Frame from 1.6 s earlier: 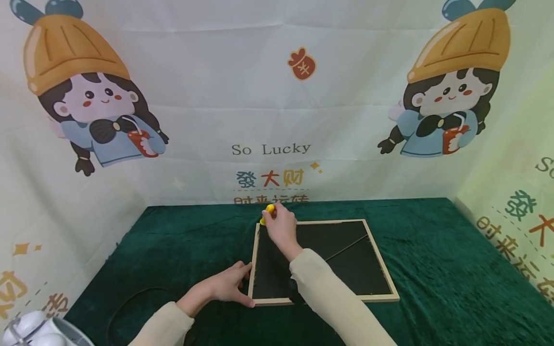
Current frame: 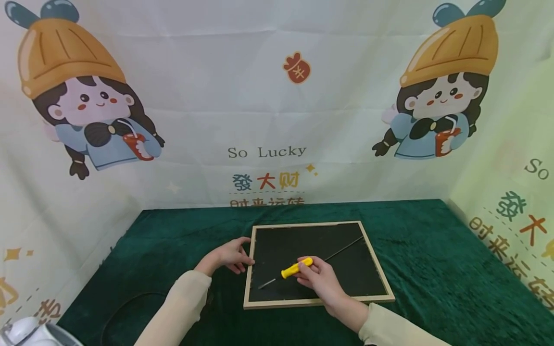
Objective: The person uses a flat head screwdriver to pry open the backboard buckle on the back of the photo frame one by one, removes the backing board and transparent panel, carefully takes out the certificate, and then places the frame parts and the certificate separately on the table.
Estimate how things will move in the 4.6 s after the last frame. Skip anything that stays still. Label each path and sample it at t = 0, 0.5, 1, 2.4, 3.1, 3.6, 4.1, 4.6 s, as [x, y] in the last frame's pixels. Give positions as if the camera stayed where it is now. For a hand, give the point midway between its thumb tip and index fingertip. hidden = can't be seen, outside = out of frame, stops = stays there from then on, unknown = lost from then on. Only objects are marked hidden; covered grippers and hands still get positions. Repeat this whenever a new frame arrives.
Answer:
yellow-handled screwdriver: [288, 272] [283, 275] [281, 276] [277, 271] [260, 269] [246, 262] [234, 261] [262, 251]
right hand: [291, 253] [286, 257] [283, 261] [276, 257] [253, 258] [238, 258] [228, 257] [256, 241]

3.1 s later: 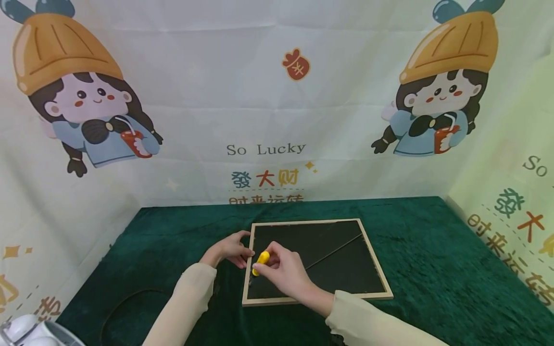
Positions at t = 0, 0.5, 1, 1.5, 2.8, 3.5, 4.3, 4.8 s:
yellow-handled screwdriver: [259, 266] [245, 260] [233, 259] [261, 249] [375, 249] [372, 249] [391, 284] [382, 277]
left hand: [248, 237] [247, 238] [247, 236] [248, 237] [248, 238] [248, 242] [247, 223] [244, 232]
right hand: [253, 256] [237, 255] [227, 255] [255, 239] [367, 235] [365, 237] [381, 266] [374, 261]

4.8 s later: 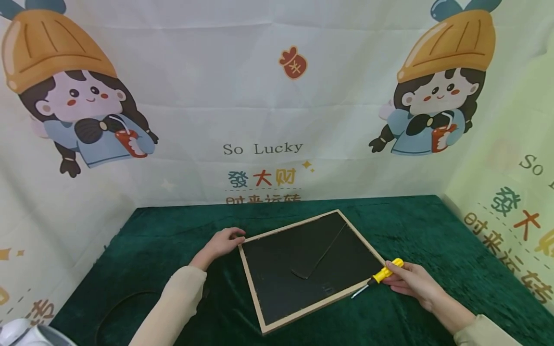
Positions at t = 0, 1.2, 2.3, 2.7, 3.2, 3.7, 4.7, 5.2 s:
yellow-handled screwdriver: [380, 277] [355, 270] [340, 242] [340, 241] [325, 253] [304, 281] [288, 283] [272, 278]
left hand: [242, 232] [247, 262] [257, 257] [257, 254] [256, 246] stops
right hand: [372, 261] [347, 252] [335, 227] [335, 227] [322, 237] [303, 263] [284, 269] [263, 271]

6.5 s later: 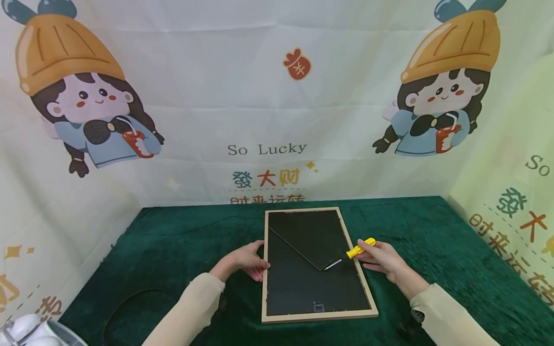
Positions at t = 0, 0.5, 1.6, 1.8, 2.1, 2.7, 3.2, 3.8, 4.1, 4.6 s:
yellow-handled screwdriver: [353, 253] [353, 250] [386, 291] [384, 289] [386, 270] [371, 249] [376, 278] [374, 268] [375, 269] [375, 273]
wooden photo frame with black backing: [312, 260] [314, 267] [314, 271] [313, 271] [315, 272] [308, 274] [311, 276] [313, 288] [314, 291] [316, 297]
left hand: [263, 246] [268, 264] [249, 224] [248, 225] [240, 237] [230, 260] [232, 265] [234, 300] [233, 311] [232, 324]
right hand: [348, 239] [344, 236] [376, 274] [376, 271] [378, 255] [366, 237] [372, 261] [368, 253] [368, 254] [369, 257]

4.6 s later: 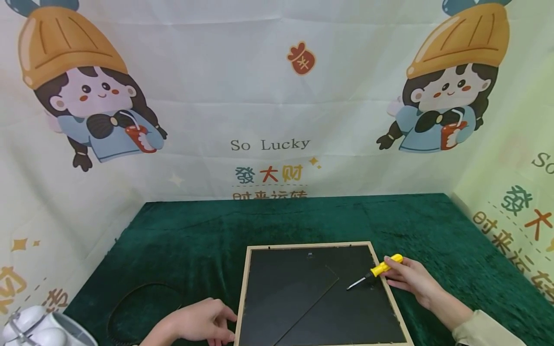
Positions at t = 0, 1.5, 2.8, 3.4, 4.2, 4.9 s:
yellow-handled screwdriver: [377, 270] [323, 268] [279, 298] [280, 300] [279, 296] [269, 294]
left hand: [235, 318] [252, 243] stops
right hand: [371, 254] [322, 252] [281, 284] [281, 286] [278, 283] [264, 280]

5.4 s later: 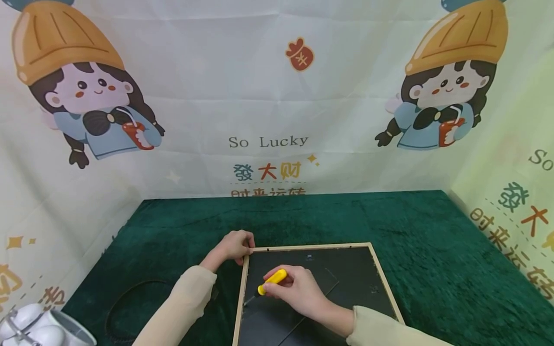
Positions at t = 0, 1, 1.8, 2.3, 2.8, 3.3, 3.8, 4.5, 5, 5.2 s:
yellow-handled screwdriver: [266, 287] [237, 274] [263, 282] [248, 284] [235, 281] [227, 279] [222, 280] [247, 275] [295, 259] [320, 253]
right hand: [259, 275] [230, 275] [254, 272] [237, 282] [227, 279] [220, 278] [216, 278] [239, 272] [285, 248] [312, 240]

